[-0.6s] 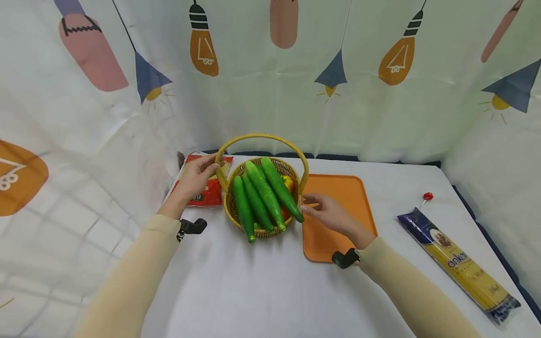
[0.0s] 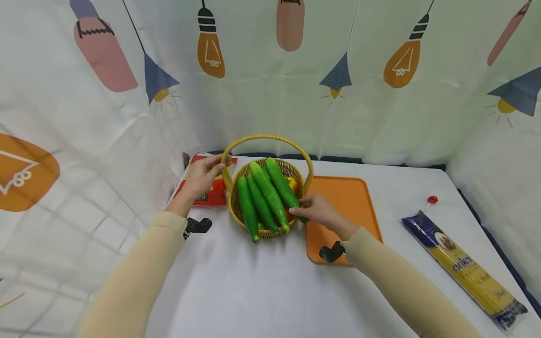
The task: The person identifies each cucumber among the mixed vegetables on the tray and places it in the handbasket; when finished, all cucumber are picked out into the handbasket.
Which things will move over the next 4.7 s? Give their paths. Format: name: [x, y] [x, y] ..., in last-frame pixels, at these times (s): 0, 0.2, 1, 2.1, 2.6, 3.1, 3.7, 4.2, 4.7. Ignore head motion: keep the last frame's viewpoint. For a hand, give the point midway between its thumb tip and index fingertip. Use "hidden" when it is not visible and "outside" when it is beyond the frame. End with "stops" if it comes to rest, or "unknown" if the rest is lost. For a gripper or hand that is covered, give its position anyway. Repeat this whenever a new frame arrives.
green cucumber: [284, 190] [284, 190] [293, 186] [349, 211] [349, 202] [334, 199] [318, 206] stops
right hand: [284, 209] [285, 208] [302, 203] [372, 225] [366, 218] [341, 218] [312, 229] [307, 230] [314, 224]

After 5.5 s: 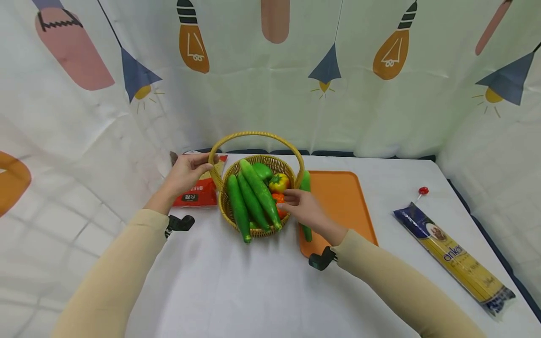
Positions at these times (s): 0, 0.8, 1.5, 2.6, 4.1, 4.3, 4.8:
green cucumber: [261, 192] [261, 192] [265, 189] [327, 217] [324, 202] [321, 203] [318, 205]
right hand: [272, 200] [259, 201] [263, 196] [335, 223] [321, 212] [317, 215] [313, 217]

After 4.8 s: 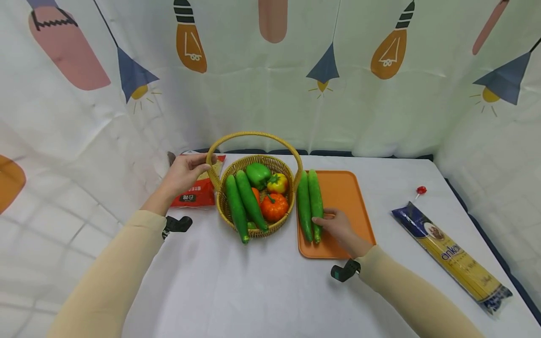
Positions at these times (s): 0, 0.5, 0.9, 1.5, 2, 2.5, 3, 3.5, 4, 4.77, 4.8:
green cucumber: [250, 201] [250, 201] [250, 201] [250, 201] [250, 201] [249, 200] [251, 200] [255, 197] [268, 194] [342, 228] [345, 226]
right hand: [311, 217] [312, 218] [318, 209] [277, 198] [249, 202] [243, 206] [245, 206] [249, 202] [267, 202] [348, 237] [350, 236]

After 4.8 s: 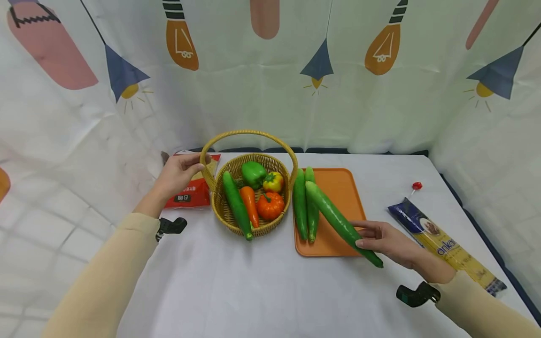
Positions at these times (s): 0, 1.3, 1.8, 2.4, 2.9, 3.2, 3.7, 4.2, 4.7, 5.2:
green cucumber: [341, 224] [326, 203] stops
right hand: [346, 234] [323, 211] [323, 212] [326, 213] [323, 214] [324, 214] [328, 213] [326, 199] [277, 192] [237, 205]

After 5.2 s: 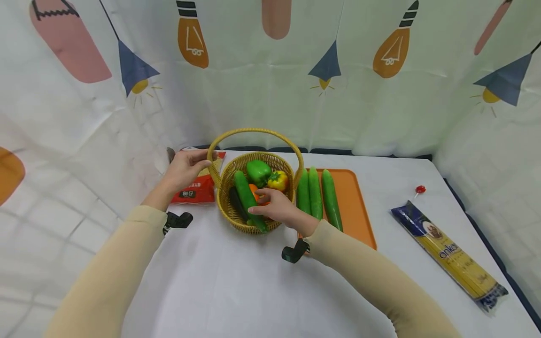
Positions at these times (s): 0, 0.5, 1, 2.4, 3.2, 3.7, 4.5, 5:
green cucumber: [249, 201] [248, 201] [248, 201] [299, 208] [360, 208] [349, 203] [344, 206] [345, 207]
right hand: [243, 202] [241, 203] [241, 205] [306, 217] [364, 218] [347, 211] [340, 215] [343, 216]

